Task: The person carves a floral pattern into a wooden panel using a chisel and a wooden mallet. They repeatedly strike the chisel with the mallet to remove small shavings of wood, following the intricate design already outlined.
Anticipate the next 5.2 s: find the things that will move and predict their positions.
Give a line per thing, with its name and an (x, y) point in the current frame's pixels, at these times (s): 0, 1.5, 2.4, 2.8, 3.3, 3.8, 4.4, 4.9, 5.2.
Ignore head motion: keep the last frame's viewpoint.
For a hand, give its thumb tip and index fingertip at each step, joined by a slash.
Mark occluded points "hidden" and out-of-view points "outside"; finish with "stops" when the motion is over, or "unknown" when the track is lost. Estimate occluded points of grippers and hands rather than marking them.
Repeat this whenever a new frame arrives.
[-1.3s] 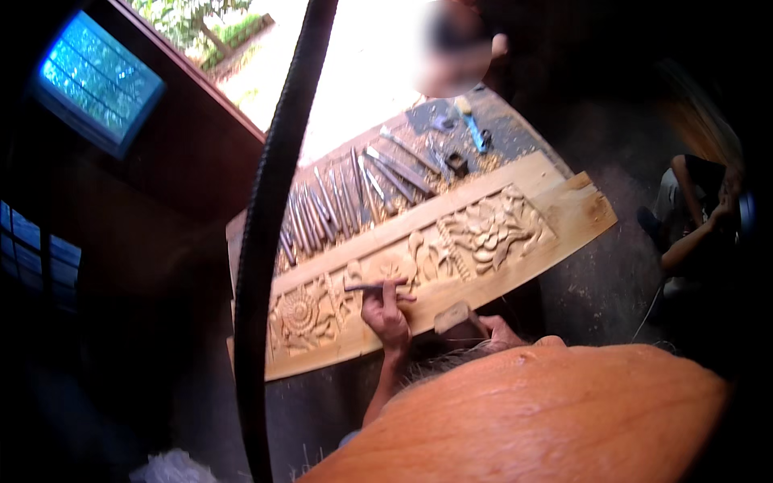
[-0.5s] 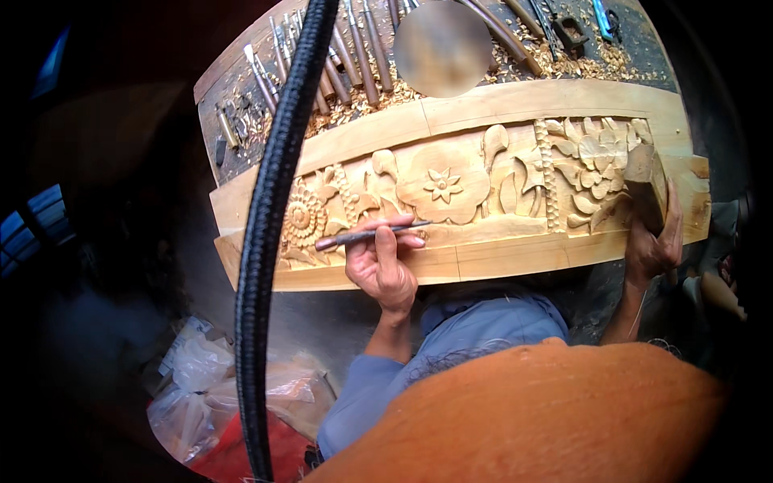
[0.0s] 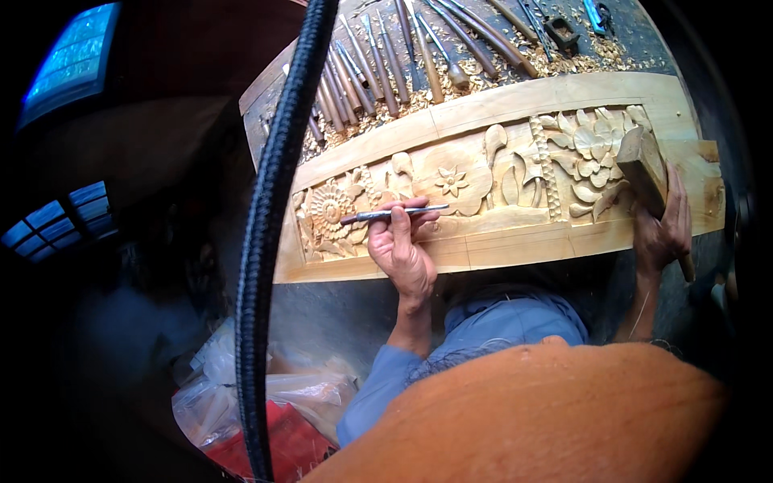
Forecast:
dark metal carving chisel: (393, 213) (447, 213) (474, 211) (477, 185) hidden hidden (444, 182) stops
wooden mallet: (649, 181) (657, 184) (653, 178) (576, 163) (528, 184) (517, 178) (506, 172) (503, 180) (510, 183)
left hand: (394, 208)/(399, 201) (468, 214)/(447, 205) (484, 209)/(481, 198) (481, 197)/(480, 185) (485, 195)/(480, 187) (488, 195)/(478, 185) (473, 189)/(477, 188) (477, 191)/(475, 181) (479, 191)/(481, 186)
right hand: (651, 188)/(667, 159) (658, 191)/(675, 167) (654, 187)/(673, 161) (568, 171)/(589, 109) (525, 176)/(475, 150) (511, 167)/(455, 146) (509, 162)/(447, 134) (503, 172)/(451, 144) (507, 174)/(459, 147)

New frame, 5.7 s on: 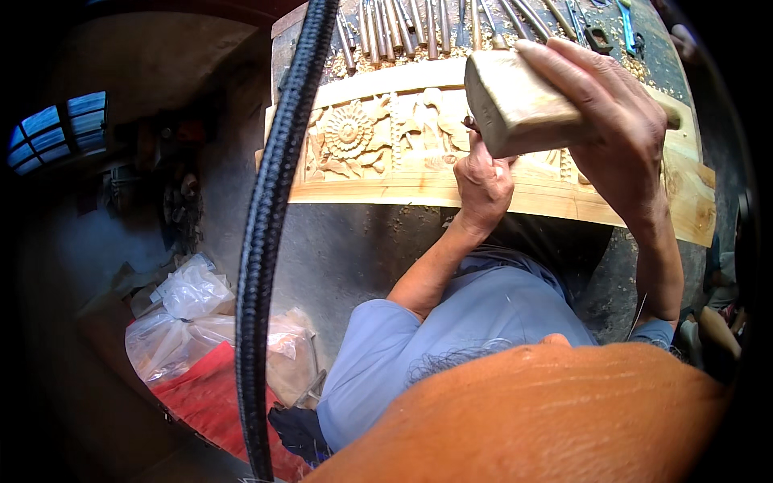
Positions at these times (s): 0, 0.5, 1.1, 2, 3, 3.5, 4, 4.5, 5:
dark metal carving chisel: (476, 129) (484, 133) (535, 78) (592, 15) (496, 119) (495, 135) (495, 138) (487, 137) (488, 134)
wooden mallet: (543, 104) (553, 104) (557, 119) (649, 178) (650, 177) (645, 173) (644, 170) (640, 171) (637, 170)
left hand: (502, 140)/(507, 143) (507, 142)/(509, 141) (519, 151)/(514, 135) (600, 27)/(594, 22) (516, 127)/(514, 116) (513, 141)/(510, 130) (511, 146)/(510, 135) (504, 146)/(505, 136) (504, 144)/(507, 137)
right hand: (550, 111)/(525, 49) (562, 103)/(532, 49) (565, 114)/(534, 76) (642, 174)/(662, 149) (647, 177)/(667, 148) (642, 183)/(665, 151) (645, 184)/(663, 149) (645, 188)/(663, 152) (643, 190)/(658, 152)

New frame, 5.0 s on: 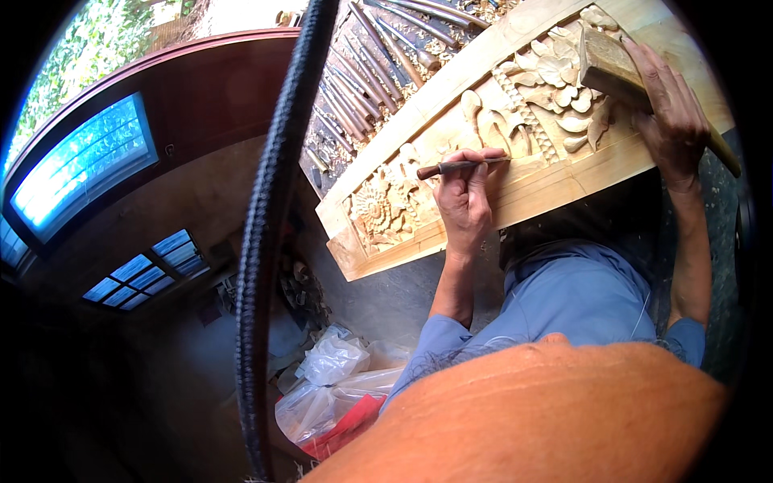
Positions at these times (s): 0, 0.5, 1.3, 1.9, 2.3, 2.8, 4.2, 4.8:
dark metal carving chisel: (461, 164) (463, 161) (449, 157) (438, 155) (443, 160) (456, 142) hidden (474, 116)
wooden mallet: (630, 81) (630, 82) (515, 121) (630, 97) (634, 102) (627, 97) (494, 86) (458, 81)
left hand: (482, 162)/(479, 156) (483, 160)/(481, 152) (495, 158)/(497, 147) (456, 150)/(448, 145) (461, 154)/(453, 147) (476, 137)/(470, 129) (491, 120)/(486, 119) (487, 120)/(483, 118)
right hand: (655, 98)/(630, 42) (654, 97)/(629, 41) (503, 127)/(460, 84) (650, 98)/(632, 59) (653, 111)/(641, 66) (651, 107)/(631, 57) (473, 90)/(414, 63) (462, 89)/(394, 47)

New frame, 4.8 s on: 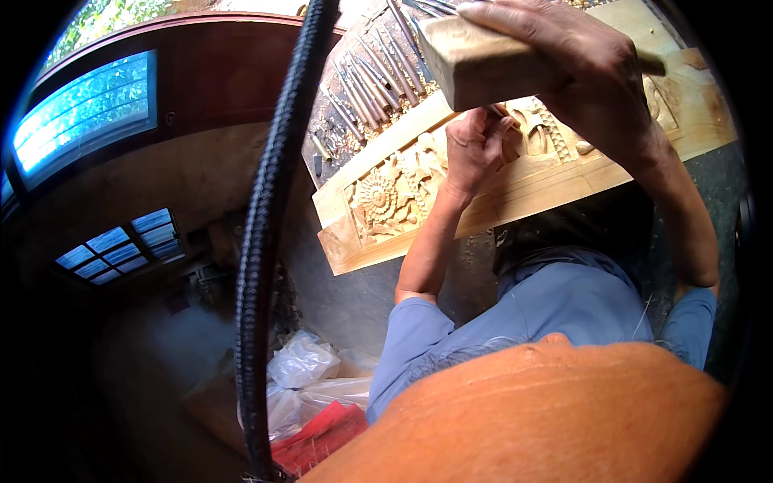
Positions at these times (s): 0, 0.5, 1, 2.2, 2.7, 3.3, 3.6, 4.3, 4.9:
dark metal carving chisel: (495, 114) hidden hidden hidden hidden (423, 161) (420, 172) (425, 176) outside
wooden mallet: (513, 60) (540, 89) (536, 84) (521, 92) (533, 110) (630, 83) (650, 98) (658, 101) (649, 100)
left hand: (507, 119)/(504, 116) (512, 127)/(511, 127) (511, 128)/(508, 126) (509, 142)/(518, 126) (518, 145)/(522, 142) (443, 154)/(443, 152) (436, 165)/(435, 165) (443, 170)/(438, 168) outside
right hand: (510, 71)/(471, 18) (517, 96)/(479, 60) (527, 84)/(490, 42) (523, 95)/(496, 38) (529, 109)/(499, 68) (646, 84)/(623, 43) (658, 106)/(651, 66) (657, 111)/(660, 73) (649, 106)/(645, 62)

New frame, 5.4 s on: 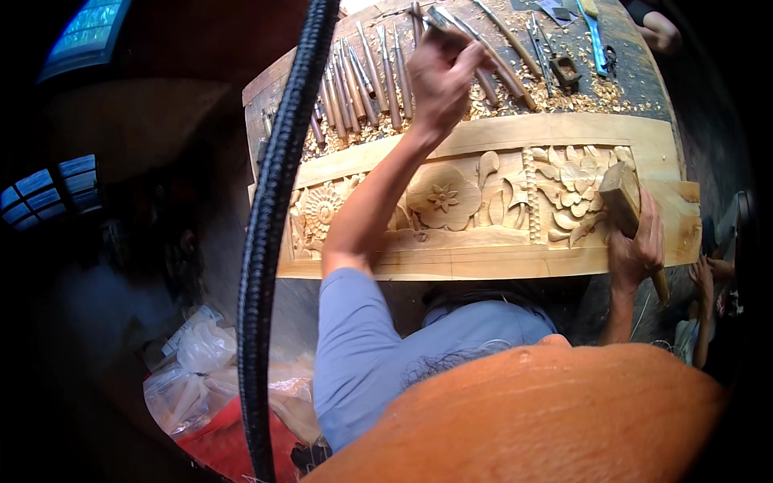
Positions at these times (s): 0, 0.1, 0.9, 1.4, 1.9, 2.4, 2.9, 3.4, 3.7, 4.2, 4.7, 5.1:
dark metal carving chisel: (449, 34) (408, 87) (487, 161) (494, 158) (503, 170) (507, 163) (513, 172) (515, 169) (515, 158) (518, 170) (507, 181) (477, 165)
wooden mallet: (627, 209) (627, 209) (634, 206) (625, 201) (552, 161) (551, 159) (635, 146) (575, 135) (583, 140) (576, 127) (550, 151) (594, 171)
left hand: (477, 43)/(478, 48) (434, 86)/(436, 85) (494, 179)/(491, 170) (502, 180)/(495, 172) (509, 188)/(512, 175) (503, 181)/(499, 173) (510, 187)/(502, 178) (508, 181)/(503, 173) (509, 179)/(507, 167) (507, 186)/(504, 176) (499, 190)/(488, 188) (487, 185)/(482, 177)
right hand: (622, 207)/(642, 184) (622, 210)/(643, 186) (628, 209)/(649, 187) (619, 207)/(638, 177) (579, 165)/(540, 119) (571, 160)/(549, 112) (585, 158)/(618, 125) (570, 150)/(556, 104) (568, 149)/(576, 100) (561, 143)/(555, 98) (574, 145)/(544, 104) (582, 181)/(588, 132)

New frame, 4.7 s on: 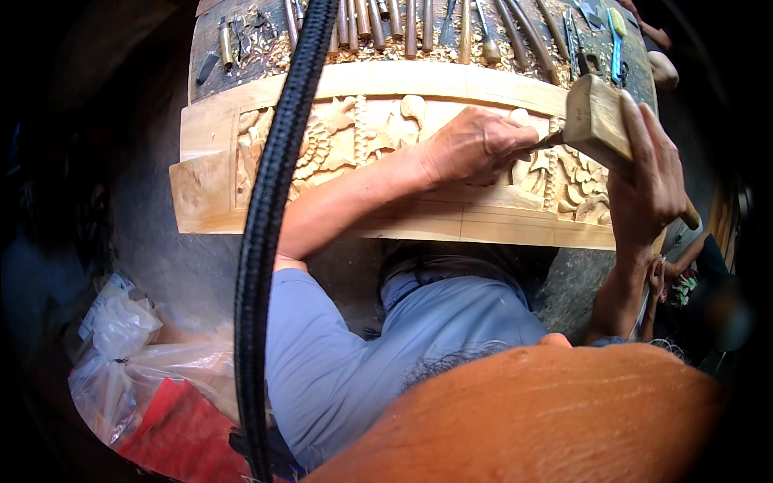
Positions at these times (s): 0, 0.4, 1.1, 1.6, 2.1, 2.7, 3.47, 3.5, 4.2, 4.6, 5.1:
dark metal carving chisel: (539, 145) (517, 120) (541, 149) (522, 133) (527, 133) (532, 130) (545, 136) (541, 137) (540, 143) stops
wooden mallet: (609, 133) (644, 164) (672, 171) (629, 166) (617, 153) (611, 155) (662, 183) (665, 181) (626, 174) (599, 172) (617, 188)
left hand: (526, 152)/(518, 147) (522, 143)/(519, 134) (528, 156)/(533, 148) (519, 152)/(517, 143) (522, 148)/(521, 142) (527, 150)/(529, 143) (534, 155)/(534, 150) stops
right hand: (621, 135)/(631, 97) (623, 167)/(657, 135) (613, 158)/(650, 126) (614, 165)/(649, 131) (609, 156)/(641, 122) (620, 156)/(638, 125) (631, 178)/(677, 164) (632, 179)/(678, 165) (622, 174)/(663, 158) (607, 161)/(619, 136) (606, 183)/(646, 170)

